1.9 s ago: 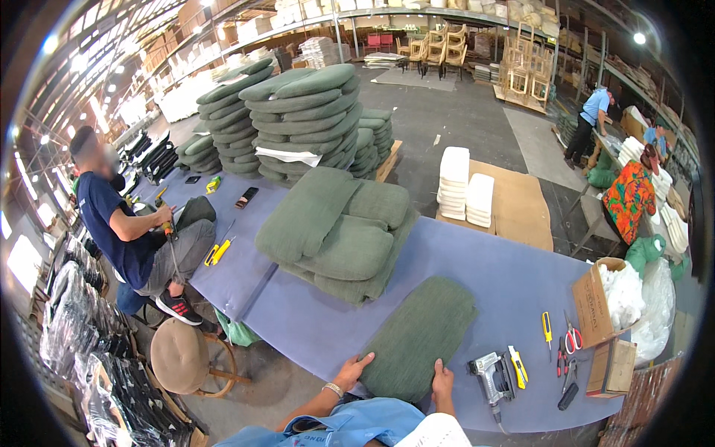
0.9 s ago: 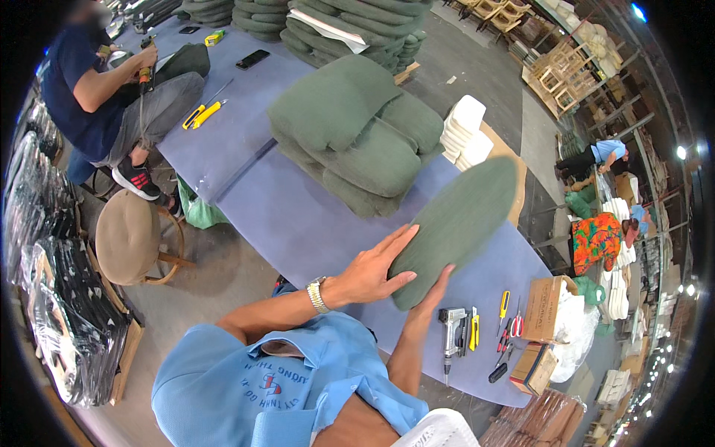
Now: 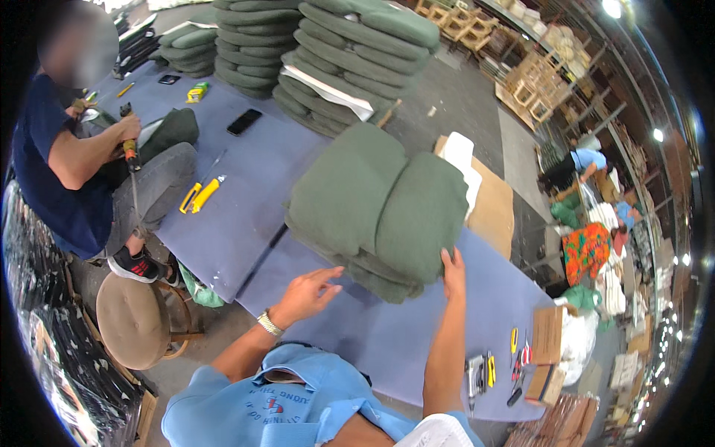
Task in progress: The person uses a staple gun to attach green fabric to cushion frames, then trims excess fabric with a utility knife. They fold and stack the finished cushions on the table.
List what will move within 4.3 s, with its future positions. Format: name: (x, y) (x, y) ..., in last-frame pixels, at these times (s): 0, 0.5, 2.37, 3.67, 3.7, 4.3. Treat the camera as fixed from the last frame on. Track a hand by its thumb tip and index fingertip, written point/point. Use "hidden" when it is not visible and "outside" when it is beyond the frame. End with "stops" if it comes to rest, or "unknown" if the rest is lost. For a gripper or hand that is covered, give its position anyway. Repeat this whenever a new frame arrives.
green cushion with loose fabric edge: (345, 188) (345, 188) (504, 162) (427, 308) (423, 305) (403, 339)
left hand: (338, 288)/(339, 270) (231, 240)/(227, 232) (234, 244)/(223, 231) outside/(610, 415) (593, 445)/(613, 411) (512, 347)/(511, 332)
right hand: (444, 250)/(447, 244) (468, 140)/(464, 136) (622, 103)/(620, 93) (495, 342)/(497, 321) (494, 341)/(496, 320) (480, 370)/(487, 345)

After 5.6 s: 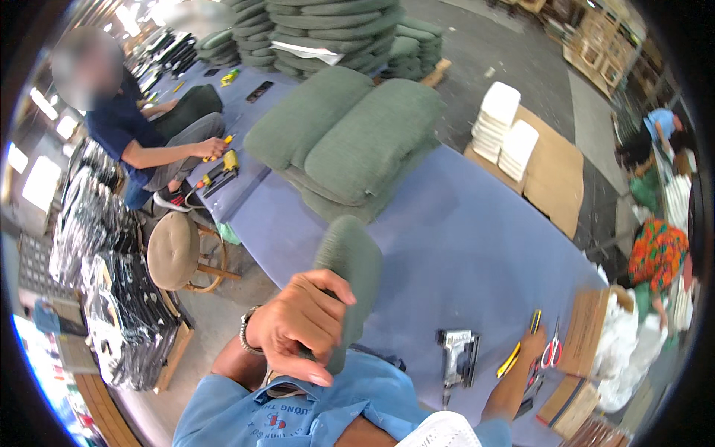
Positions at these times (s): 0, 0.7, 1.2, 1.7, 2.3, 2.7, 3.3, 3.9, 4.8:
green cushion with loose fabric edge: (344, 285) (365, 289) (341, 292) (336, 281) (391, 290) (353, 285) (335, 296) (326, 282) (382, 350)
left hand: (336, 387)/(303, 353) (441, 316)/(416, 321) (375, 304)/(357, 209) (314, 272)/(297, 224) (390, 307)/(391, 263) (329, 311)/(335, 254) (309, 308)/(320, 269) (310, 283)/(329, 255) (80, 250)/(73, 252)
right hand: (529, 331)/(541, 328) (463, 347)/(479, 343) (476, 222)/(481, 198) (341, 192)/(352, 210) (474, 226)/(447, 234) (439, 237)/(417, 240) (417, 272)/(410, 265) (400, 244)/(382, 250) (468, 386)/(443, 369)

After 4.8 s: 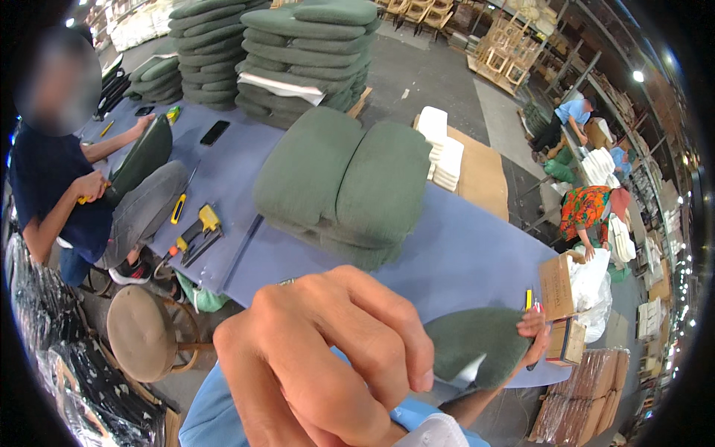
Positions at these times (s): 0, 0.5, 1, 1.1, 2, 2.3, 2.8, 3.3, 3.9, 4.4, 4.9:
green cushion with loose fabric edge: (475, 346) (481, 339) (483, 350) (464, 352) (452, 350) (452, 349) (440, 350) (422, 353) (450, 324) (433, 290) (410, 280)
left hand: outside (386, 343)/(435, 335) (380, 310)/(417, 295) (386, 262)/(399, 253) (301, 302)/(295, 323) (304, 299)/(297, 321) (306, 297)/(299, 318) (300, 292)/(300, 311) (302, 360)/(308, 362) (405, 336)/(389, 300) (406, 304)/(382, 273)
right hand: (546, 330)/(523, 333) (547, 320)/(525, 322) (556, 330)/(542, 316) (557, 319)/(530, 321) (507, 287)/(482, 280) (488, 287)/(464, 279) (466, 303)/(446, 295) (462, 311)/(445, 302) (434, 307)/(417, 301) (416, 315)/(400, 309) (390, 299)/(372, 298)

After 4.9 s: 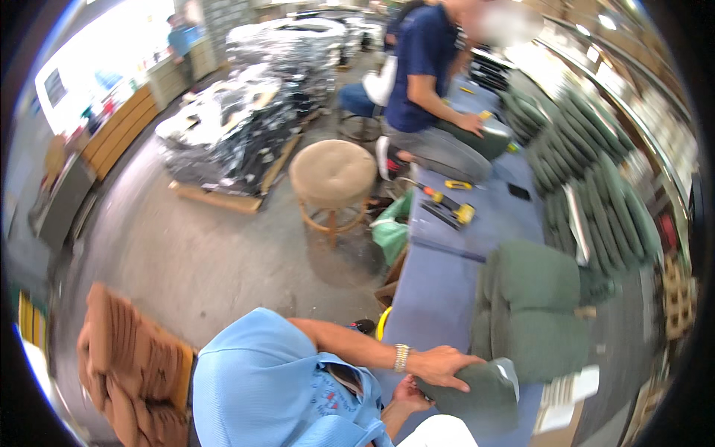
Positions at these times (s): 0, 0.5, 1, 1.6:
green cushion with loose fabric edge: (471, 396) (465, 364) (452, 371) (446, 357)
left hand: (461, 392)/(484, 362) (483, 362)/(511, 344) (501, 331)/(506, 330) (434, 352)/(448, 341)
right hand: (438, 390)/(436, 374) outside/(479, 412) (449, 396)/(489, 368) (460, 393)/(469, 373)

